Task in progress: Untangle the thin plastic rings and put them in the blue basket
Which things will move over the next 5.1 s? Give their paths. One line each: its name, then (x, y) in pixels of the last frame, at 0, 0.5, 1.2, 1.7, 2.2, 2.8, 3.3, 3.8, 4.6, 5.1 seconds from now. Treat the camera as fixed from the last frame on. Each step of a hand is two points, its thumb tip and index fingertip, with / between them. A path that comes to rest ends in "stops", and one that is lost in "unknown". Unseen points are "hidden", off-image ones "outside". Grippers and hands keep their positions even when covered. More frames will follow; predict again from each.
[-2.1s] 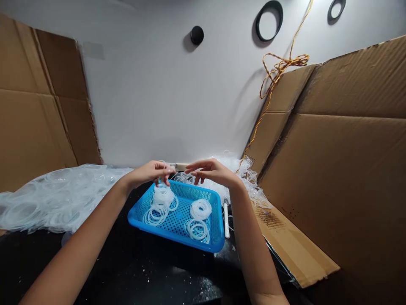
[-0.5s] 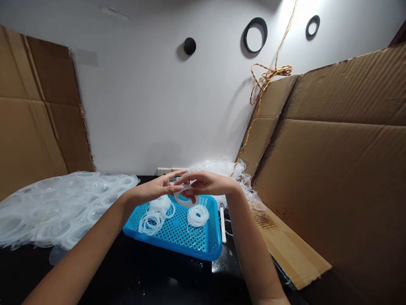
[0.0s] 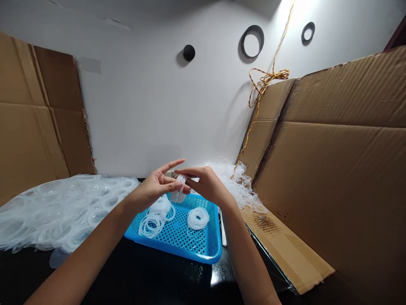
bunch of translucent plastic rings: (180, 188) (181, 190) (173, 186) (175, 188) (182, 189) (182, 193) (179, 194) (178, 198) (178, 199) (186, 202)
left hand: (184, 182)/(181, 160) (180, 176)/(180, 164) (176, 176)/(180, 169) (182, 183)/(185, 170) (189, 194)/(195, 173) (188, 187)/(194, 190) (189, 197)/(193, 195) (185, 185)/(195, 199) (187, 196)/(195, 207) (191, 221)/(208, 221)
right hand: (183, 179)/(173, 174) (188, 180)/(177, 176) (198, 192)/(197, 198) (204, 195)/(200, 193) (181, 182)/(175, 185) (183, 179)/(171, 169) (179, 188)/(168, 174) (180, 182)/(166, 176) (183, 180)/(174, 180) (184, 184)/(178, 184)

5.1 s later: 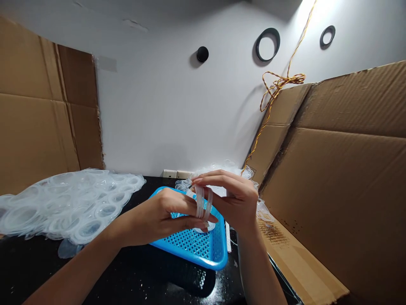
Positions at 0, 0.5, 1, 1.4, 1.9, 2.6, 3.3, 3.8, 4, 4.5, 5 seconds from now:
bunch of translucent plastic rings: (203, 206) (202, 209) (196, 206) (195, 205) (196, 209) (198, 216) (200, 210) (193, 195) (184, 181) (190, 186) (200, 202)
left hand: (204, 225)/(221, 226) (203, 209)/(217, 220) (184, 199)/(193, 211) (184, 204)/(199, 211) (185, 207)/(195, 215) (189, 212)/(199, 223) (197, 203)/(206, 207) (189, 173)/(203, 173) (182, 168)/(193, 163) (197, 181)/(202, 178) (206, 214)/(217, 201)
right hand: (198, 187)/(193, 186) (197, 188)/(191, 190) (201, 185)/(198, 182) (201, 188)/(200, 187) (203, 195)/(191, 194) (202, 198)/(202, 203) (212, 190)/(211, 193) (216, 187)/(213, 189) (218, 203)/(215, 207) (221, 173)/(220, 170) (195, 200)/(180, 176)

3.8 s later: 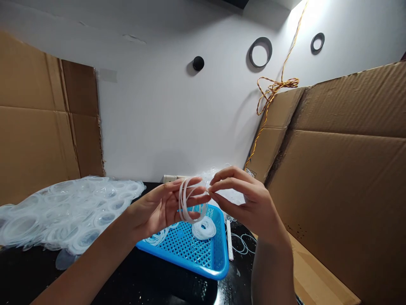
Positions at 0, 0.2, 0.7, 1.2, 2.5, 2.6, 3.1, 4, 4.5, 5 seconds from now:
bunch of translucent plastic rings: (190, 201) (182, 186) (187, 192) (196, 207) (193, 207) (192, 209) (194, 212) (191, 222) (184, 217) (187, 221)
left hand: (185, 179)/(199, 178) (179, 174)/(189, 169) (194, 186)/(199, 183) (202, 220)/(213, 206) (198, 215)/(209, 202) (197, 210)/(209, 201) (196, 213)/(210, 215) (197, 227)/(214, 229) (182, 212)/(193, 220) (180, 211)/(192, 229)
right hand: (212, 193)/(209, 194) (214, 208)/(211, 212) (220, 178)/(219, 175) (192, 206)/(177, 182) (199, 187)/(188, 182) (196, 189)/(186, 185) (196, 192)/(181, 189) (194, 197)/(185, 198) (190, 201)/(185, 204) (195, 206)/(189, 205)

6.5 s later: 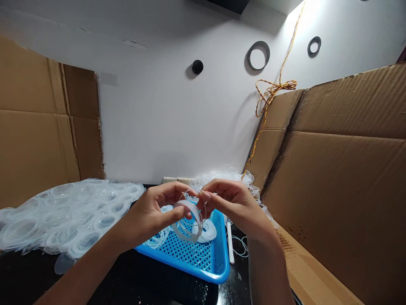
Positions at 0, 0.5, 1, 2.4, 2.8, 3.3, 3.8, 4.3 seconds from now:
bunch of translucent plastic rings: (187, 220) (184, 215) (181, 215) (178, 205) (175, 202) (178, 191) (191, 182) (188, 194)
left hand: (192, 207)/(195, 197) (189, 201)/(191, 189) (190, 197)/(191, 199) (184, 188)/(192, 187) (180, 180)/(192, 178) (174, 176)/(185, 170) (182, 187)/(189, 175) (194, 200)/(199, 204)
right hand: (199, 193)/(199, 202) (198, 199)/(197, 208) (196, 205)/(186, 211) (214, 181)/(214, 183) (178, 227)/(180, 224) (175, 223)/(179, 204) (201, 175)/(195, 172) (194, 183)/(186, 180)

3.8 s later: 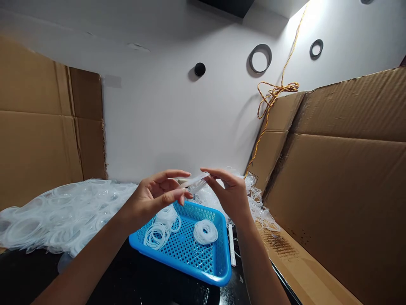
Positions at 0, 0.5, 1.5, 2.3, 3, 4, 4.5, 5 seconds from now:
bunch of translucent plastic rings: (194, 184) (191, 196) (189, 207) (177, 187) (168, 214) hidden hidden hidden
bunch of translucent plastic rings: hidden hidden hidden hidden hidden (211, 224) (209, 208) (202, 197)
left hand: (185, 189)/(192, 177) (196, 202)/(202, 206) (197, 206)/(203, 217) (179, 180)/(182, 183) (174, 210)/(173, 209) (215, 218)/(209, 220) (214, 201)/(212, 208) (210, 193)/(210, 199)
right hand: (204, 177)/(198, 174) (197, 184)/(189, 181) (193, 191)/(184, 188) (192, 207)/(186, 195) (204, 198)/(200, 194) (216, 192)/(211, 189) (212, 196)/(206, 188) (206, 189)/(203, 193)

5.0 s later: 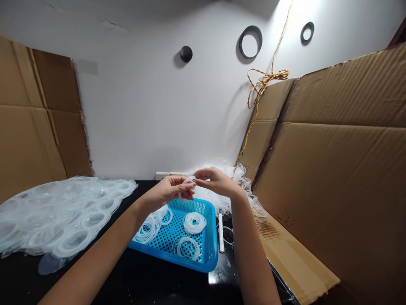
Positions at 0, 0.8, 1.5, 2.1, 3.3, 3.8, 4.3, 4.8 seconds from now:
bunch of translucent plastic rings: (187, 188) (188, 191) (189, 194) (187, 203) (180, 200) (179, 199) (182, 202) (183, 209)
left hand: (194, 184)/(195, 190) (194, 188)/(202, 184) (193, 191)/(203, 194) (184, 205)/(201, 213) (169, 196)/(171, 213) (163, 196)/(172, 205) (168, 187)/(168, 207) (175, 197)/(176, 216)
right hand: (191, 181)/(189, 185) (182, 187)/(172, 175) (191, 177)/(179, 170) (187, 187)/(177, 181) (197, 193)/(182, 168) (203, 189)/(187, 166) (196, 195)/(174, 171) (191, 197)/(172, 172)

